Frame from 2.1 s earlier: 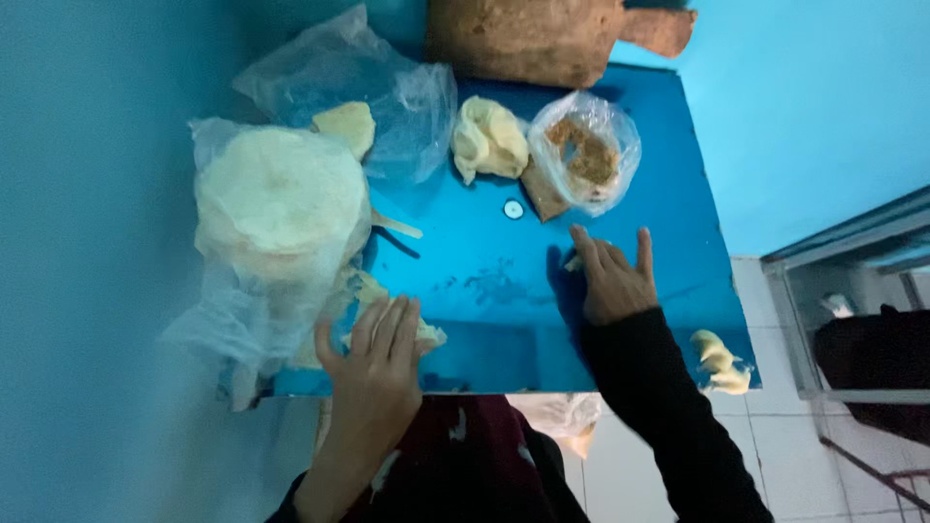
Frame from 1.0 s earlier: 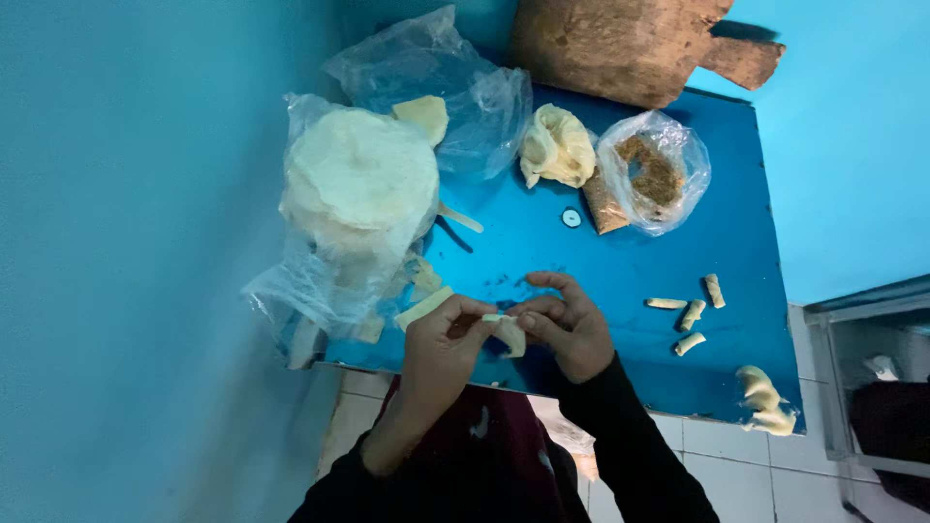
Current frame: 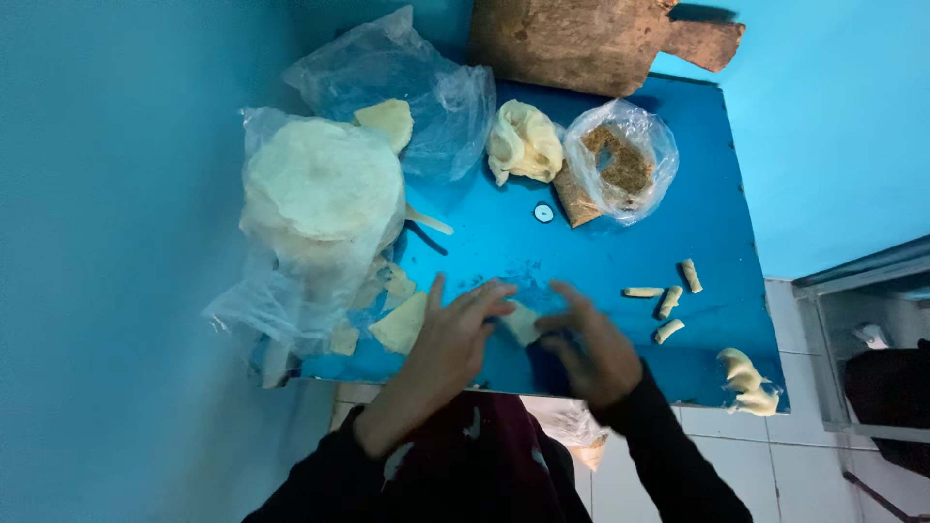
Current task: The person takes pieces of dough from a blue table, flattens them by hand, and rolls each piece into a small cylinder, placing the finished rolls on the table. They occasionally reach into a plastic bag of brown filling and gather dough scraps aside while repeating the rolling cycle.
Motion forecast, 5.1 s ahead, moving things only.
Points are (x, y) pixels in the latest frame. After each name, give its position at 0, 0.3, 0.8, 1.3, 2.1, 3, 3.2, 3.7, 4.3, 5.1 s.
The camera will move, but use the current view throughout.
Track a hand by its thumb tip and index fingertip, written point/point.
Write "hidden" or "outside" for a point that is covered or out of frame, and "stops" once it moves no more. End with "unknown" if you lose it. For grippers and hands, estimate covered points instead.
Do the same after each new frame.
thin pale pastry wrapper: (520, 321) (462, 331) (455, 339) (452, 339) (459, 337) (454, 339) (437, 334) (451, 333) (451, 327) (455, 318)
left hand: (492, 325)/(512, 290) (419, 367)/(441, 347) (436, 398)/(442, 357) (437, 402)/(444, 359) (441, 400)/(451, 358) (428, 359)/(414, 347) (429, 345)/(413, 343) (434, 353)/(422, 347) (443, 355)/(448, 345) (432, 332)/(436, 325)
right hand: (559, 339)/(567, 283) (511, 332)/(482, 307) (481, 327)/(436, 312) (499, 319)/(491, 307) (544, 185)/(581, 143) (468, 318)/(477, 273) (445, 342)/(442, 308) (487, 342)/(489, 295) (479, 359)/(468, 300) (472, 332)/(461, 292)

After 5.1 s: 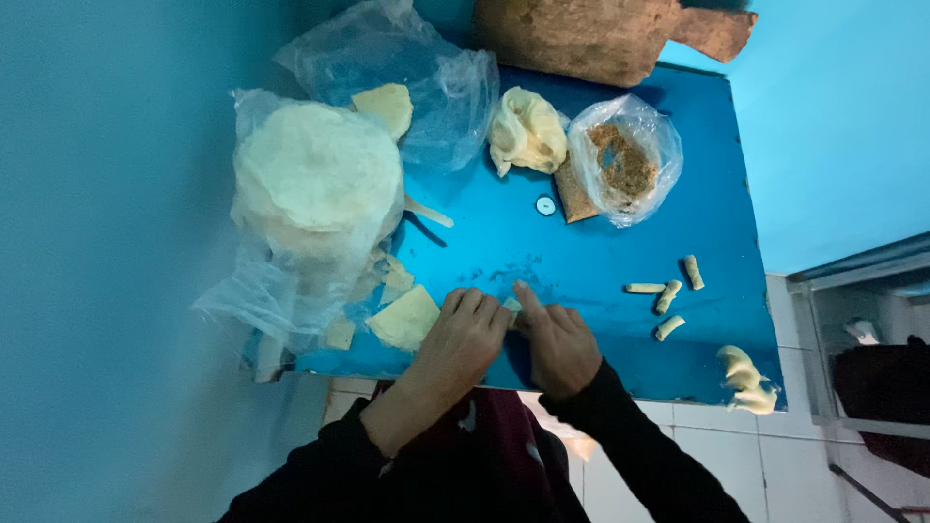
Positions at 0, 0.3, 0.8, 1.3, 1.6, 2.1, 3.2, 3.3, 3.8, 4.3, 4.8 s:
thin pale pastry wrapper: (514, 312) (509, 319) (507, 314) (514, 311) (512, 308) (516, 307) (661, 261) stops
thin pale pastry wrapper: hidden hidden hidden hidden hidden hidden hidden hidden (427, 312) (435, 313) (488, 268)
stack of wedge-shaped pastry wrappers: (404, 318) (404, 318) (404, 318) (404, 318) (404, 318) (404, 318) (415, 318) (396, 319) (401, 307) (415, 306) (426, 314)
left hand: (488, 327)/(492, 319) (491, 323)/(490, 319) (485, 328)/(490, 326) (494, 325)/(496, 319) (492, 319)/(500, 312) (493, 325)/(492, 312) (388, 335)/(381, 321) (390, 342)/(375, 328) (415, 353)/(418, 330) (425, 315)/(415, 318) (414, 316)/(403, 304)
right hand: (529, 328)/(524, 285) (525, 329)/(525, 271) (526, 318)/(523, 264) (526, 323)/(522, 292) (531, 320)/(521, 277) (527, 318)/(520, 277) (478, 330)/(479, 298) (420, 342)/(414, 314) (433, 300)/(440, 264) (447, 296)/(456, 264) (511, 254)/(520, 225)

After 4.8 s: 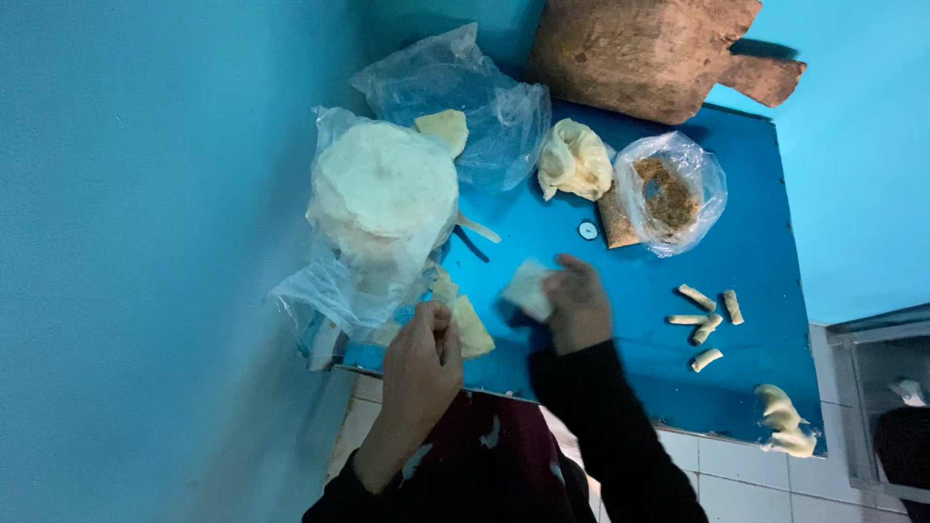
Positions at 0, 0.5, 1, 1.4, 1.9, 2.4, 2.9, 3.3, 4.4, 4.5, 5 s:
thin pale pastry wrapper: (529, 291) (555, 337) (553, 346) (546, 347) (551, 346) (551, 346) (539, 348) (543, 348) (547, 336) stops
left hand: (458, 329)/(448, 317) (531, 379)/(540, 353) (532, 382)/(536, 362) (522, 380)/(531, 363) (521, 378)/(533, 362) (524, 380)/(533, 361) (529, 365)/(513, 352) (524, 358)/(512, 351) (534, 345)/(539, 338) (529, 346)/(541, 330) (526, 333)/(529, 344)
right hand: (552, 279)/(563, 252) (590, 379)/(602, 335) (785, 448)/(762, 425) (576, 349)/(547, 319) (679, 262)/(647, 233) (663, 208)/(669, 167) (546, 342)/(556, 306) (577, 361)/(570, 323) (556, 347)/(548, 289) (558, 344)/(550, 288) (557, 339)/(561, 283)

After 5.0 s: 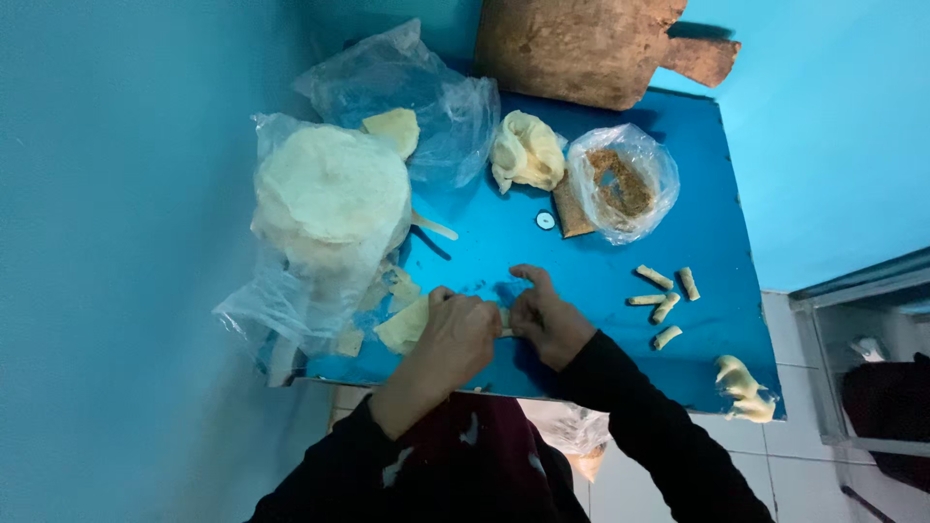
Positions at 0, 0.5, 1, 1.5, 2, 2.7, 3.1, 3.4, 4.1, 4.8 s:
thin pale pastry wrapper: (504, 321) (507, 323) (505, 315) hidden hidden (641, 281) stops
thin pale pastry wrapper: hidden hidden hidden hidden (570, 266) (510, 330) (506, 343) (505, 340) (507, 340) (491, 338)
left hand: (485, 324)/(490, 335) (482, 332)/(489, 330) (512, 343)/(492, 288) (398, 370)/(401, 352) (416, 369)/(410, 351) (497, 372)/(495, 346) (493, 395)/(493, 352) (494, 396)/(492, 353) (492, 394)/(492, 352) (472, 339)/(461, 340)
right hand: (516, 327)/(516, 272) (523, 330)/(515, 288) (540, 348)/(523, 299) (595, 303)/(609, 262) (593, 256)/(604, 227) (555, 330)/(542, 291) (539, 333)/(491, 313) (540, 315)/(519, 294) (626, 187)/(635, 155) (511, 348)/(498, 321)

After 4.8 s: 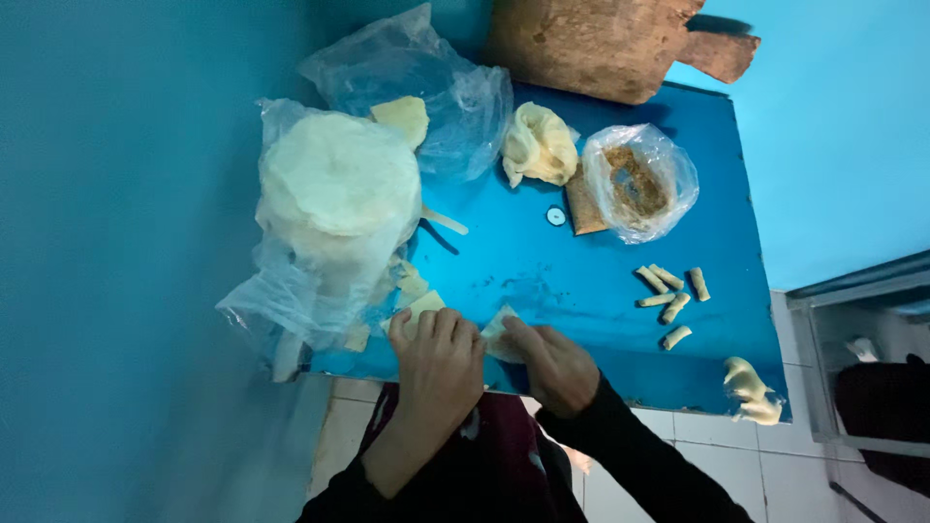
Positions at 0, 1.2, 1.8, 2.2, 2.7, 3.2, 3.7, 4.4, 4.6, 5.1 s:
thin pale pastry wrapper: (501, 336) (507, 322) (505, 323) (508, 319) (509, 316) (619, 287) (625, 321) stops
translucent pastry wrapper: hidden hidden hidden hidden hidden hidden hidden (435, 334) (492, 288) (513, 326)
stack of wedge-shaped pastry wrappers: (418, 312) (418, 312) (418, 312) (418, 312) (418, 312) (436, 324) (407, 327) (416, 323) (428, 325) (423, 327)
left hand: (480, 335)/(470, 336) (491, 335)/(497, 335) (484, 330)/(493, 328) (483, 336)/(486, 331) (501, 352)/(498, 317) (435, 338)/(432, 319) (379, 347)/(382, 332) (415, 351)/(421, 336) (421, 351)/(425, 333) (507, 352)/(504, 334)
right hand: (519, 345)/(508, 318) (512, 339)/(508, 284) (525, 334)/(523, 279) (522, 338)/(518, 303) (535, 352)/(528, 307) (617, 289)/(639, 256) (427, 336)/(428, 294) (443, 316)/(457, 280) (536, 274)/(535, 259) (525, 337)/(530, 297)

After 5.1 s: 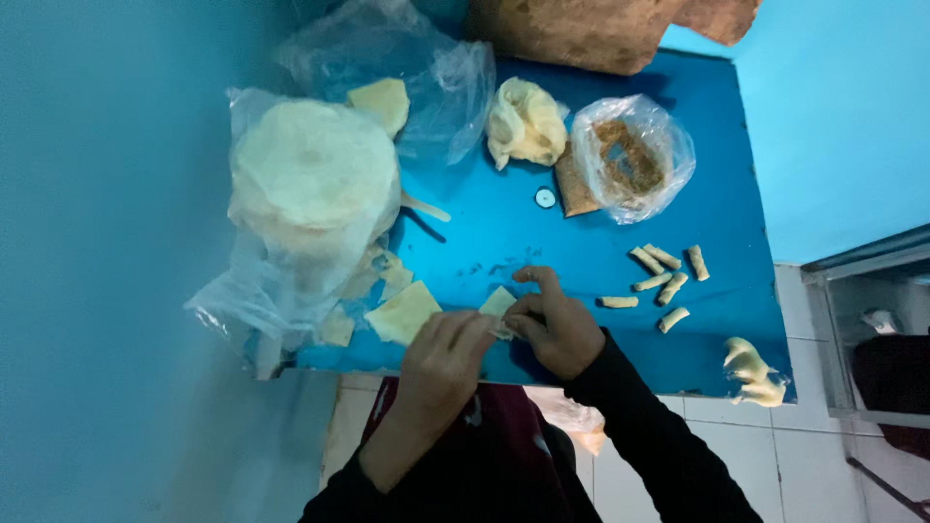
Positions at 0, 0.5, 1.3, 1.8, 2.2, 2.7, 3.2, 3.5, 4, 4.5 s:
translucent pastry wrapper: (498, 309) (575, 261) (497, 323) (504, 311) (500, 310) (508, 312) (508, 312) (500, 305) (509, 309) (509, 309)
pale yellow pastry wrapper: (498, 321) (500, 316) (505, 328) (507, 336) stops
left hand: (493, 337)/(488, 318) (503, 345)/(497, 339) (475, 354)/(461, 329) (480, 360)/(489, 343) stops
right hand: (514, 321)/(518, 279) (601, 243)/(612, 208) (524, 328)/(522, 299) (534, 349)/(529, 303) (540, 321)/(490, 296) (759, 386)/(743, 361) (586, 327)/(549, 310) (528, 326)/(491, 302) (622, 238)/(589, 223) (590, 157)/(592, 125)

